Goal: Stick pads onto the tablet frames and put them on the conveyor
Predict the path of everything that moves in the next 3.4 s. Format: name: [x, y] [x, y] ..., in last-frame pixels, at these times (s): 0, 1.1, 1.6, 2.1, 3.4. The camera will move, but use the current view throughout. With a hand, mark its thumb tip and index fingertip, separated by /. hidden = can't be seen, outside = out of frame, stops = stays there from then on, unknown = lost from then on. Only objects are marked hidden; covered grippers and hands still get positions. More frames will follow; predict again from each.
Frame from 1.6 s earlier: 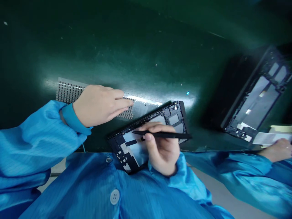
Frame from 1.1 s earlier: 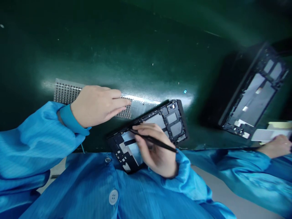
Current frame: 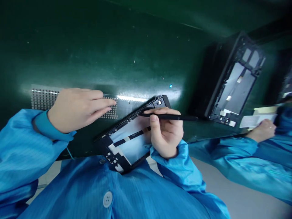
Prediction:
black tweezers: [169, 116] [152, 106] [175, 111] [140, 114] [197, 145]
clear sheet of small pads: [89, 104] [90, 104] [90, 103] [91, 104] [95, 108]
black tablet frame: [135, 134] [135, 134] [135, 134] [135, 134] [144, 133]
left hand: [109, 106]/[114, 104] [109, 106]/[114, 103] [110, 106]/[113, 103] [109, 106]/[113, 103] [131, 150]/[119, 119]
right hand: [150, 115]/[153, 113] [134, 112]/[134, 110] [154, 111]/[157, 109] [125, 119]/[123, 115] [181, 141]/[183, 140]

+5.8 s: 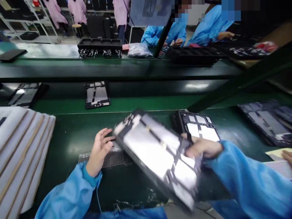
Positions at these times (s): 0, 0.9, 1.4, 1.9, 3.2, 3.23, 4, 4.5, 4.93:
black tweezers: [189, 139] [133, 142] [131, 140] [146, 182] [133, 147] [135, 148] [152, 187] [132, 148] [132, 148]
clear sheet of small pads: [109, 159] [114, 158] [114, 159] [114, 162] [112, 165] stops
black tablet frame: [157, 155] [145, 199] stops
left hand: [112, 144]/[112, 133] [120, 153]/[119, 152] [119, 153]/[119, 154] [121, 163]/[119, 159] stops
right hand: [182, 154]/[182, 153] [124, 149]/[125, 146] [122, 148]/[124, 145] [138, 182]/[140, 178] [125, 155]/[127, 154] [126, 156]/[128, 154] [135, 180]/[133, 173] [122, 156]/[125, 153] [124, 157]/[127, 154]

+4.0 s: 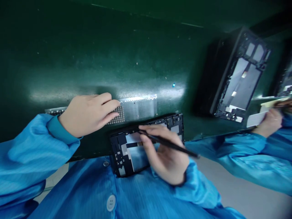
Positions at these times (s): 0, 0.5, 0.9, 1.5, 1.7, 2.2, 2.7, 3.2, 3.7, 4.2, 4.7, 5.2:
black tweezers: [169, 144] [141, 91] [142, 91] [191, 132] [187, 136] [139, 91] [198, 95] [197, 129] [146, 93] [198, 130] [199, 133] [140, 95]
right hand: [139, 133]/[141, 128] [123, 105]/[125, 100] [127, 107]/[130, 101] [167, 125]/[174, 123] [167, 128]/[173, 126] [126, 103]/[123, 100] [167, 101]/[167, 100] [173, 123]/[179, 122] [131, 106]/[132, 102] [175, 123]/[181, 123] [168, 124]/[169, 120] [126, 107]/[125, 105]

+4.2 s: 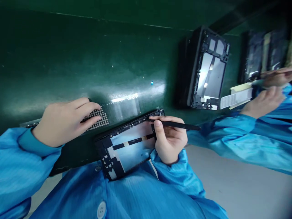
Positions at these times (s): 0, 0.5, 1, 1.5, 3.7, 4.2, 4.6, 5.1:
black tweezers: [174, 125] [173, 128] [118, 99] [190, 128] outside outside outside [170, 82]
clear sheet of small pads: [88, 119] [88, 120] [90, 122] [86, 120] [81, 119] [84, 115] [87, 112] [87, 112]
black tablet frame: hidden hidden hidden hidden outside outside [173, 31] [127, 141]
left hand: [99, 114]/[97, 109] [99, 115]/[96, 108] [100, 116]/[99, 111] [112, 129]/[103, 114] [92, 130]/[97, 121] unknown
right hand: [155, 121]/[160, 120] [148, 123]/[147, 119] [106, 112]/[105, 110] [179, 127]/[180, 123] outside unknown

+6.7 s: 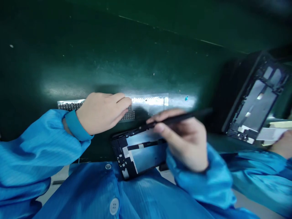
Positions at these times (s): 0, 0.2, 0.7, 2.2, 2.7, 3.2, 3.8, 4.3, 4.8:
black tweezers: [180, 118] [157, 148] [169, 118] [167, 116] [157, 105] [194, 132] [168, 106] [156, 105] [199, 132]
right hand: [148, 123]/[149, 118] [140, 145]/[140, 142] [141, 123]/[140, 119] [142, 121]/[140, 117] [137, 113]/[137, 112] [171, 128]/[176, 125] [146, 116]/[145, 112] [140, 114]/[139, 112] [174, 125]/[180, 124]

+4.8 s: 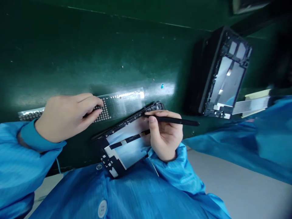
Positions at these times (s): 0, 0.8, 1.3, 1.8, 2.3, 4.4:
black tweezers: [171, 120] [127, 103] [175, 111] [191, 151] [188, 159] [235, 61]
black tablet frame: [130, 140] [130, 140] [130, 140] [136, 137] [134, 136] hidden
left hand: [98, 107]/[99, 108] [99, 108]/[100, 109] [99, 112]/[100, 108] [121, 153]/[107, 122] [118, 151]/[110, 123] [69, 98]/[79, 80]
right hand: [150, 117]/[154, 115] [112, 115]/[109, 112] [154, 121]/[154, 116] [173, 146]/[175, 145] [170, 149]/[174, 150] [202, 82]/[189, 82]

